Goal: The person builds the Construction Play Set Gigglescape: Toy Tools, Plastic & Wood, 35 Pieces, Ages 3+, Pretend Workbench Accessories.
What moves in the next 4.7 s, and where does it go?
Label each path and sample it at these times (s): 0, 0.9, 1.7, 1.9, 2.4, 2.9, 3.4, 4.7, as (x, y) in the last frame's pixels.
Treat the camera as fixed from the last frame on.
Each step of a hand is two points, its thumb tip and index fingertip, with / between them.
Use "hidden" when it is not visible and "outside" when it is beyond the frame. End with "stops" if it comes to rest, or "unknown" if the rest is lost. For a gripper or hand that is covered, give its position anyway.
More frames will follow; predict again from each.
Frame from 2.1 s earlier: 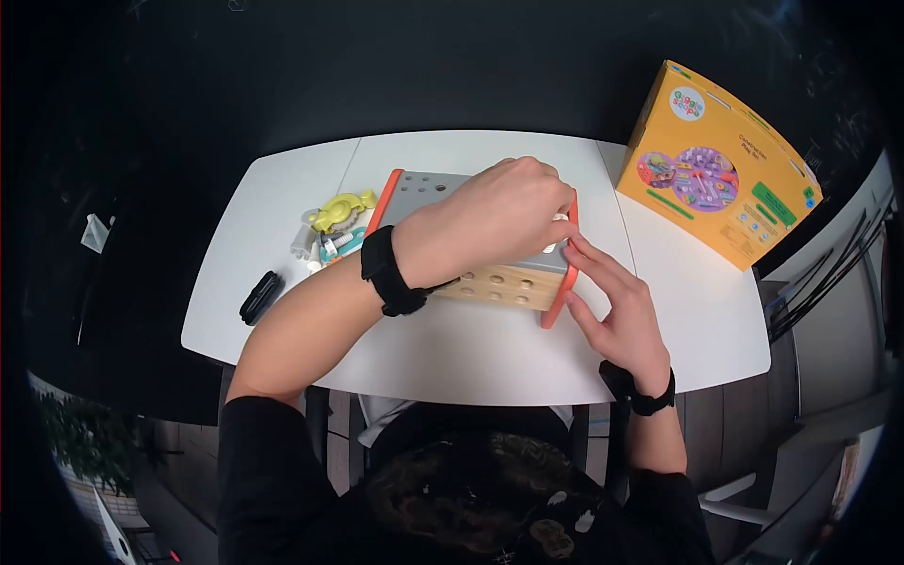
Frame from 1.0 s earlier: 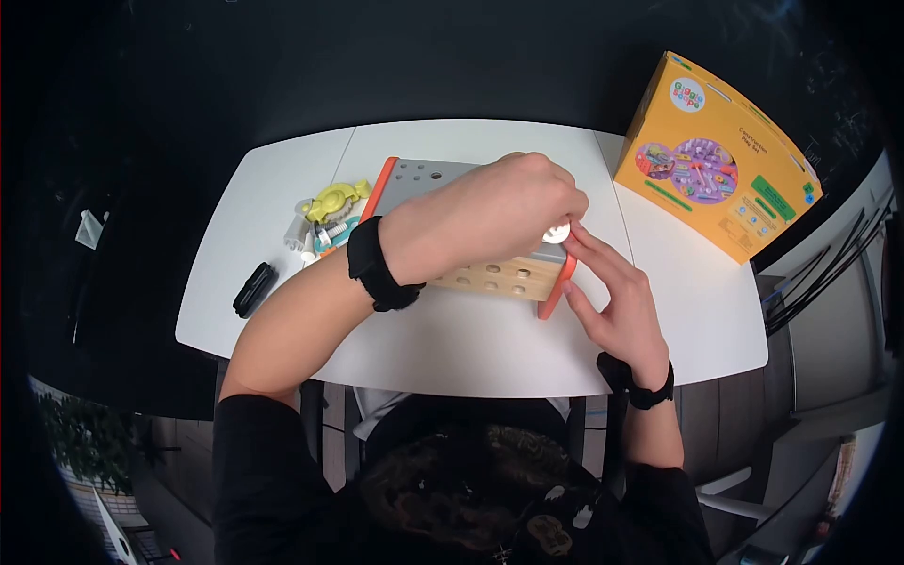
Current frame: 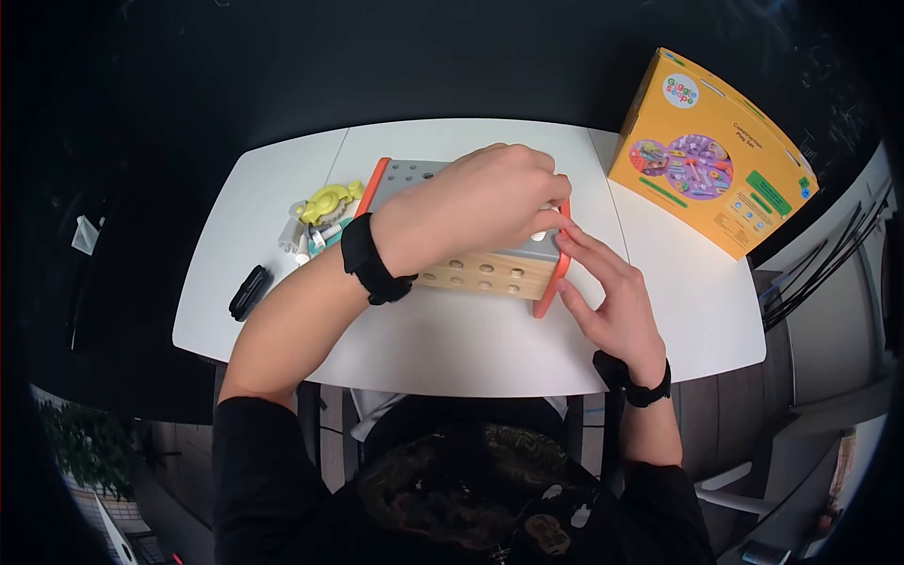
left hand: (551, 206)/(554, 197) (535, 207)/(545, 213) (525, 204)/(545, 224) (543, 196)/(550, 198) (534, 212)/(534, 219) (533, 214)/(540, 220) (544, 218)/(533, 207) (539, 207)/(537, 204)

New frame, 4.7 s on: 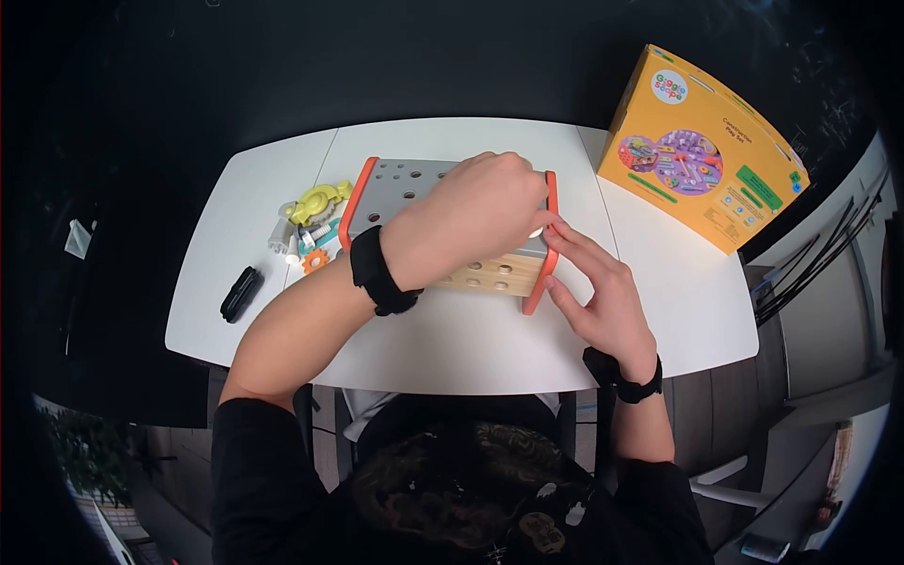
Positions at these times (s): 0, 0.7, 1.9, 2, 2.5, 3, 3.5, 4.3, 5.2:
white toy bolt: (535, 232) (535, 233) (532, 228) (533, 233) (529, 229) (529, 230) (522, 242) (513, 258) (513, 258)
left hand: (527, 203)/(524, 201) (528, 204)/(523, 203) (531, 218)/(540, 210) (533, 211)/(532, 201) (529, 221)/(540, 215) (531, 228)/(535, 221) (526, 234)/(520, 224) (455, 261)/(460, 234) (299, 245)/(302, 229)
right hand: (555, 279)/(550, 232) (553, 279)/(550, 233) (554, 280)/(549, 232) (555, 279)/(550, 232) (553, 280)/(549, 232) (552, 280)/(550, 233) (555, 277)/(548, 235) (525, 310)/(543, 267) (511, 315)/(536, 272)

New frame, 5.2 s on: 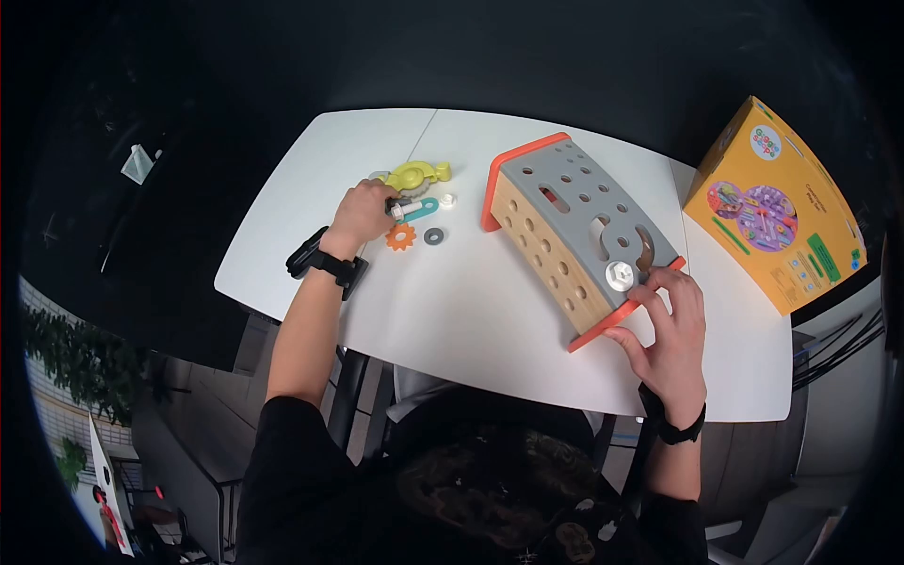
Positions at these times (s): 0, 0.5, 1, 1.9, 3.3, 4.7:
wooden toy toolbox with orange ends: (579, 234) (582, 235) (585, 236) (587, 239) (611, 254) (585, 272)
gray toy bolt: (394, 203) (397, 201) (409, 201) (573, 281) (578, 234) (578, 234)
left hand: (387, 212)/(392, 197) (383, 205)/(387, 197) (396, 210)/(397, 192) (553, 291)/(552, 264) (523, 285)/(563, 287) (493, 270)/(505, 265)
right hand: (605, 328)/(636, 293) (610, 329)/(639, 294) (611, 328)/(638, 295) (608, 326)/(636, 294) (668, 308)/(669, 305) (668, 192)/(663, 187)

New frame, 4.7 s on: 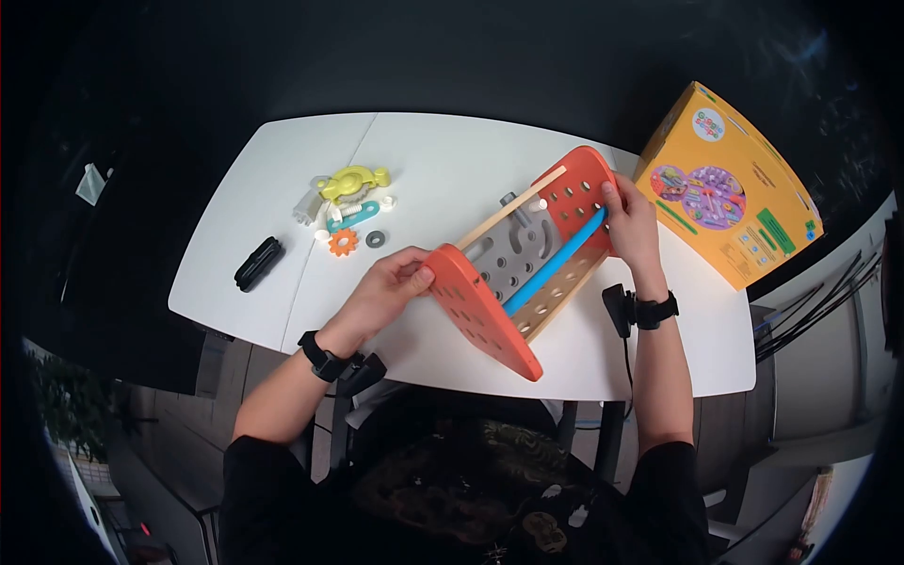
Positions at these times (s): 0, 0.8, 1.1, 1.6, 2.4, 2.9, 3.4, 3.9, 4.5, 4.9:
gray toy bolt: (511, 203) (511, 203) (511, 203) (503, 218) (496, 232) (500, 231) stops
gray toy nut: (376, 239) (379, 240) (380, 240) (461, 190) hidden hidden (514, 236) stops
left hand: (433, 265)/(445, 259) (388, 260)/(396, 237) (372, 249)/(383, 233) (456, 194)/(465, 171) (490, 216)/(484, 220) (494, 224)/(485, 225) stops
right hand: (606, 177)/(602, 172) (562, 159)/(558, 155) (551, 175)/(549, 150) (480, 219)/(474, 179) (568, 227)/(575, 228) (537, 234)/(534, 248) (520, 232)/(524, 234) (520, 225)/(519, 233) (523, 228)/(524, 232) (519, 235)/(523, 226)

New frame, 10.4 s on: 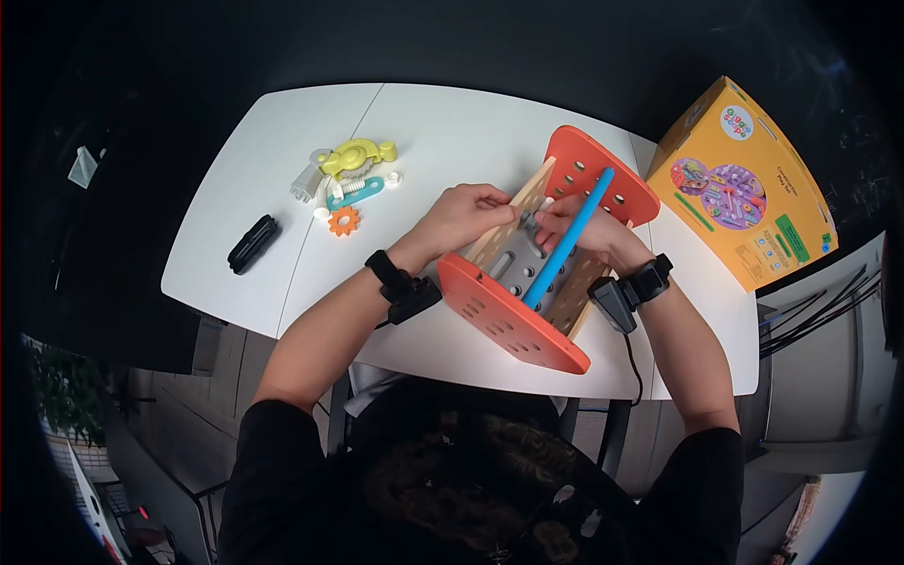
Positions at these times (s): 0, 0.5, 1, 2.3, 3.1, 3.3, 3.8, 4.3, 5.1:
left hand: (516, 209)/(507, 206) (515, 209)/(507, 205) (517, 210)/(508, 206) (516, 210)/(508, 206) (515, 210)/(510, 206) (515, 210)/(509, 206) (515, 210)/(509, 205) (516, 210)/(509, 205) (476, 239)/(489, 227)
right hand: (536, 214)/(538, 226) (532, 211)/(538, 221) (537, 198)/(535, 214) (531, 209)/(536, 219) (526, 219)/(530, 231) (526, 216)/(536, 226) (529, 208)/(533, 231) (533, 202)/(534, 220) (592, 231)/(585, 217)

